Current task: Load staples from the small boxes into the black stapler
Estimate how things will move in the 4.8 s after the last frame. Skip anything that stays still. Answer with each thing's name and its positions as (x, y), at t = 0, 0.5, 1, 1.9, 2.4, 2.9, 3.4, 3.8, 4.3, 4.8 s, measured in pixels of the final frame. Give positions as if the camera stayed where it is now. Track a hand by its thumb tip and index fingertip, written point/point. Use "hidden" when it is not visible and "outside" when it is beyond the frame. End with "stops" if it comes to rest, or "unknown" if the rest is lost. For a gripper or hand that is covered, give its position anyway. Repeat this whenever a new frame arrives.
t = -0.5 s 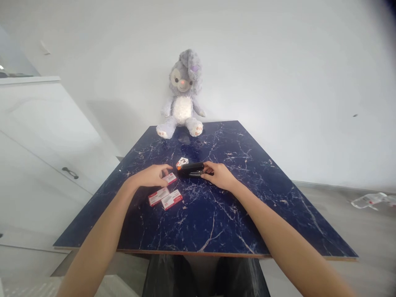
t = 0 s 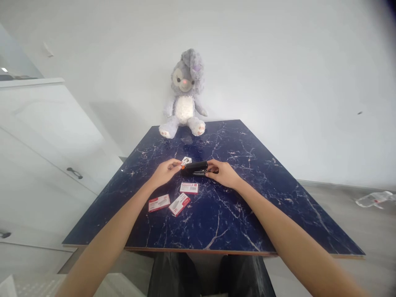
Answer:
red and white staple box: (189, 187) (189, 187) (189, 187) (189, 187) (189, 187) (189, 187) (189, 188) (189, 188) (192, 178) (191, 184)
red and white staple box: (179, 204) (179, 204) (179, 204) (174, 208) (191, 177) (187, 214) stops
left hand: (180, 167)/(181, 164) (182, 168)/(183, 166) (182, 168)/(183, 167) (180, 166)/(182, 166) (180, 165)/(182, 166) (180, 166)/(182, 168) (180, 167)/(182, 168) (181, 167)/(182, 168) (176, 162)/(178, 163) (173, 161)/(175, 161)
right hand: (208, 175)/(205, 166) (209, 175)/(205, 165) (209, 174)/(205, 166) (186, 209)/(174, 197) (196, 182)/(192, 168) (190, 188)/(201, 194) (194, 193)/(194, 188) (191, 195)/(186, 181) (195, 185)/(192, 174) (169, 205)/(164, 192)

